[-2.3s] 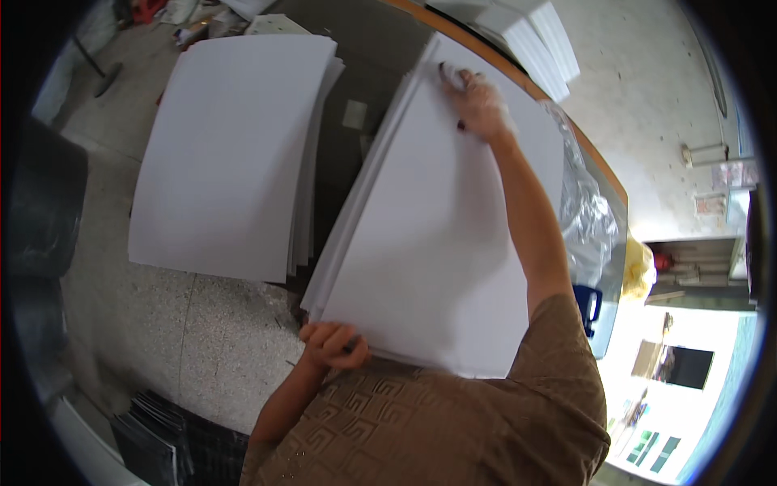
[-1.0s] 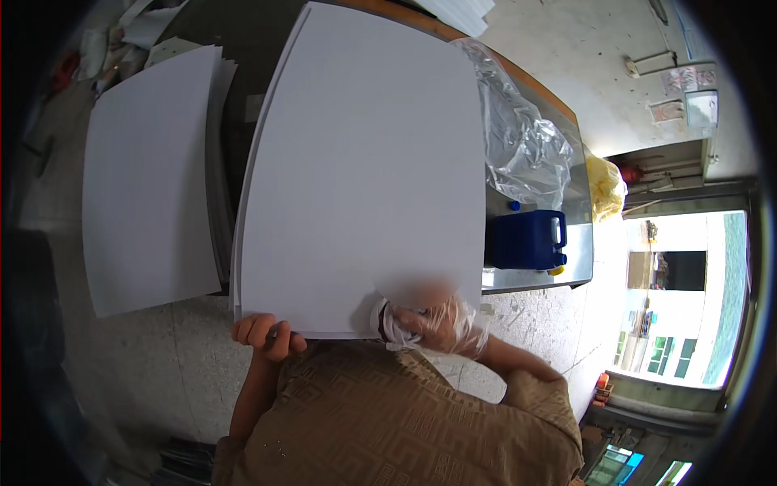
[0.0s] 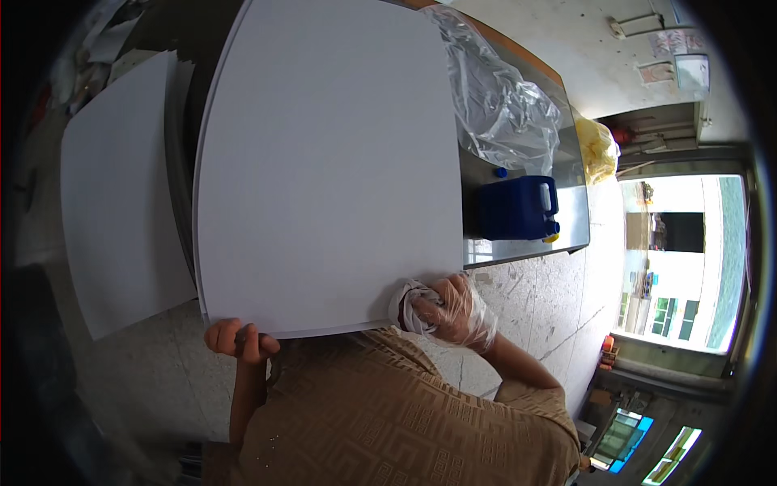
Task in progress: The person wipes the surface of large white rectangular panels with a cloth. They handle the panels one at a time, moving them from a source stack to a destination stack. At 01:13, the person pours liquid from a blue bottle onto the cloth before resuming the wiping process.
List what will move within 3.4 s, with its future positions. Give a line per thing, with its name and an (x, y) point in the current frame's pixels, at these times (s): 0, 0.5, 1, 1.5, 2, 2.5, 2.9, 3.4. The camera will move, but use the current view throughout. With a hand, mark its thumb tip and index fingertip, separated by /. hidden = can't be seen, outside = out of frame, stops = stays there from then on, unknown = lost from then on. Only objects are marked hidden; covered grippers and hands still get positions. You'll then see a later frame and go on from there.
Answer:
crumpled white cloth: (415, 309) (441, 22) (444, 229) (454, 259) (480, 256) (401, 254) (260, 247) (217, 249)
large white panel: (330, 164) (330, 164) (330, 164) (326, 143) (153, 149) (116, 198) stops
left hand: (265, 340)/(250, 327) (260, 341)/(254, 337) (252, 334)/(236, 322) (280, 318)/(272, 289) (111, 312)/(106, 290) (106, 303)/(107, 294) (185, 331)/(174, 327) (297, 321)/(271, 292)
right hand: (416, 305)/(410, 283) (429, 32)/(444, 24) (435, 237)/(449, 206) (446, 271)/(462, 250) (462, 268)/(485, 245) (394, 268)/(405, 240) (267, 265)/(250, 231) (241, 268)/(209, 233)

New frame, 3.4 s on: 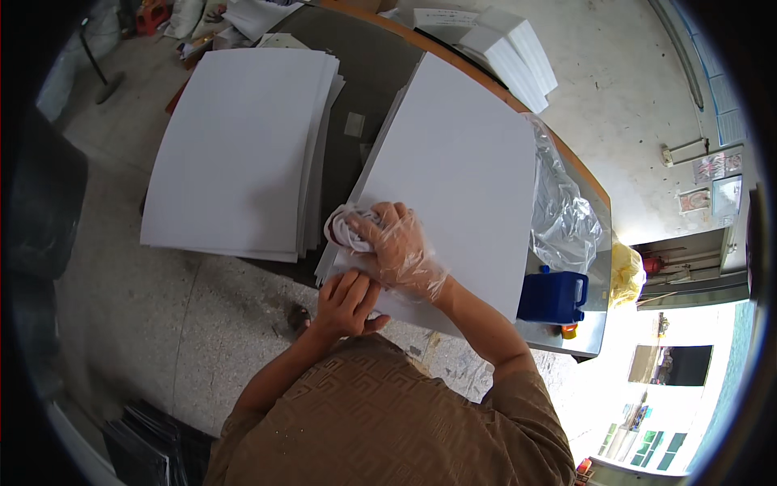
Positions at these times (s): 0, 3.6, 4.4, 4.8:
crumpled white cloth: (352, 227) (531, 123) (499, 306) (513, 303)
left hand: (386, 313)/(374, 282) (363, 323)/(347, 296) (342, 275)/(324, 246) (397, 256)/(399, 236)
right hand: (363, 251)/(355, 212) (525, 119)/(534, 118) (491, 317)/(510, 296) (502, 311)/(520, 294)

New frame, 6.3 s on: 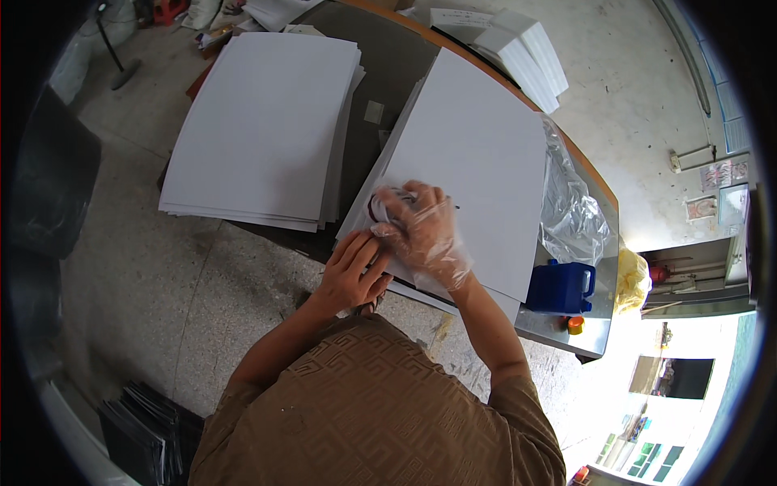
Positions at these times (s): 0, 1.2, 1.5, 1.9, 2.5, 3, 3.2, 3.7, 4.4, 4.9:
crumpled white cloth: (388, 204) (421, 199) (428, 225) (467, 62) (468, 264) (502, 84) (499, 134) (505, 204) (516, 177) (520, 282)
left hand: (389, 275)/(383, 256) (385, 288)/(375, 268) (385, 290)/(376, 268) (383, 298)/(371, 276) (382, 293)/(372, 267) (375, 303)/(364, 275) (373, 299)/(361, 268) (370, 296)/(361, 268) (369, 275)/(361, 254) (367, 244)/(360, 213)
right hand: (384, 228)/(386, 196) (424, 210)/(418, 188) (430, 243)/(423, 212) (467, 67)/(467, 57) (460, 282)/(461, 249) (500, 93)/(499, 81) (498, 147)/(501, 134) (502, 215)/(506, 193) (515, 189)/(521, 173) (512, 292)/(527, 274)

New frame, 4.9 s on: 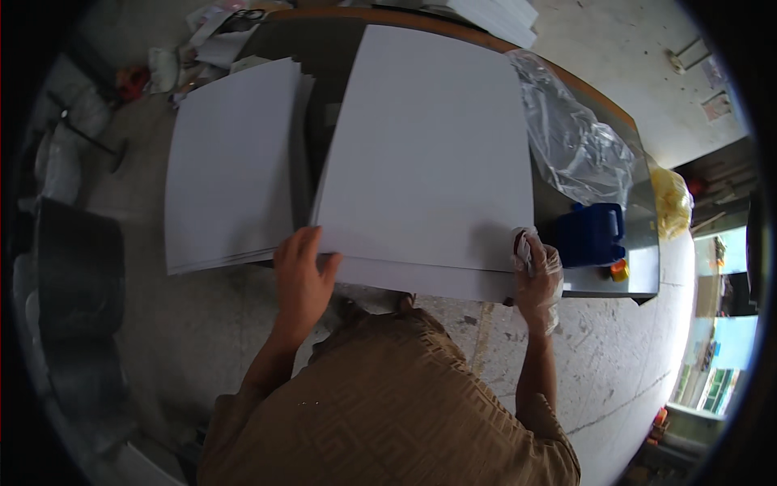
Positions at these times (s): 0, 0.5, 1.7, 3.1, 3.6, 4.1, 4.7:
crumpled white cloth: (523, 249) (512, 249) (531, 224) (331, 247) (345, 189) (337, 248) (368, 75)
large white panel: (431, 148) (431, 148) (299, 136) (232, 166) stops
left hand: (336, 257)/(318, 230) (334, 264)/(316, 237) (209, 226)/(205, 212) (347, 280)/(345, 274) (362, 287)/(348, 290) (359, 287)/(345, 289) (358, 292)/(346, 294)
right hand: (517, 262)/(528, 238) (505, 256)/(517, 231) (531, 226)/(536, 198) (339, 269)/(315, 235) (351, 209)/(333, 177) (358, 266)/(330, 226) (370, 89)/(368, 67)

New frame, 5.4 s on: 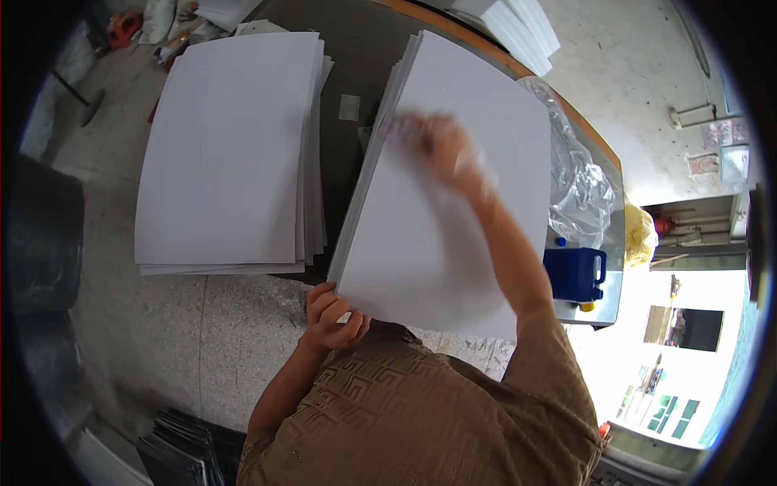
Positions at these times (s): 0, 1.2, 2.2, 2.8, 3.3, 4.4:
crumpled white cloth: (407, 131) (444, 95) (477, 107) (510, 146) (492, 175) (520, 136)
left hand: (363, 311)/(358, 317) (357, 321)/(350, 321) (346, 318)/(341, 314) (343, 315)/(338, 313) (328, 315)/(330, 312) (324, 306)/(323, 304)
right hand: (410, 147)/(405, 120) (442, 114)/(446, 91) (478, 123)/(480, 105) (503, 163)/(509, 138) (499, 193)/(494, 173) (516, 149)/(518, 132)

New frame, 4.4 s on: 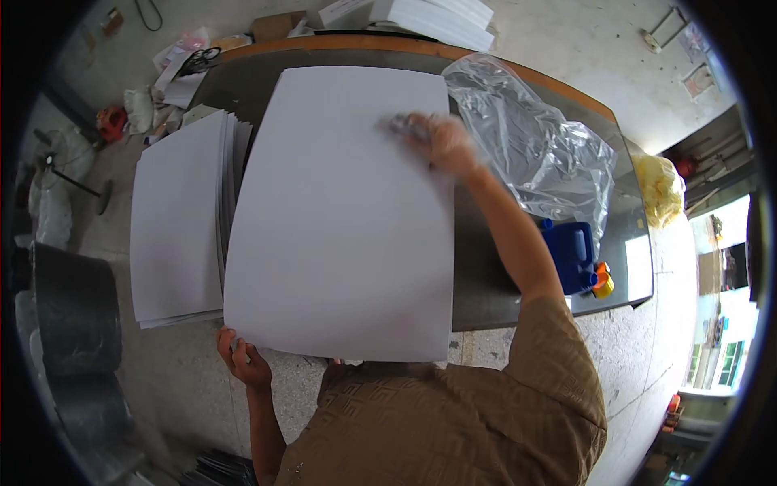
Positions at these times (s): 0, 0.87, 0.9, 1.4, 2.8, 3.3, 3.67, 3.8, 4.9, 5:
crumpled white cloth: (410, 126) (473, 328) (474, 328) (484, 317) (302, 287) (286, 281) (263, 289) (256, 294) (295, 66) (302, 63)
large white panel: (345, 209) (345, 209) (345, 216) (331, 211) (186, 231) stops
left hand: (245, 344)/(242, 342) (245, 345)/(231, 327) (242, 344)/(230, 326) (273, 332)/(274, 312) (180, 329)/(182, 327) (270, 331)/(259, 324) (278, 331)/(270, 325) (282, 331)/(274, 326) (291, 350)/(282, 351) (288, 346)/(280, 349)
right hand: (407, 142)/(409, 123) (470, 336)/(486, 310) (468, 336)/(485, 310) (482, 325)/(498, 294) (313, 282)/(316, 245) (290, 311)/(290, 261) (271, 307)/(256, 268) (265, 313)/(246, 277) (290, 67)/(299, 55) (294, 68)/(303, 55)

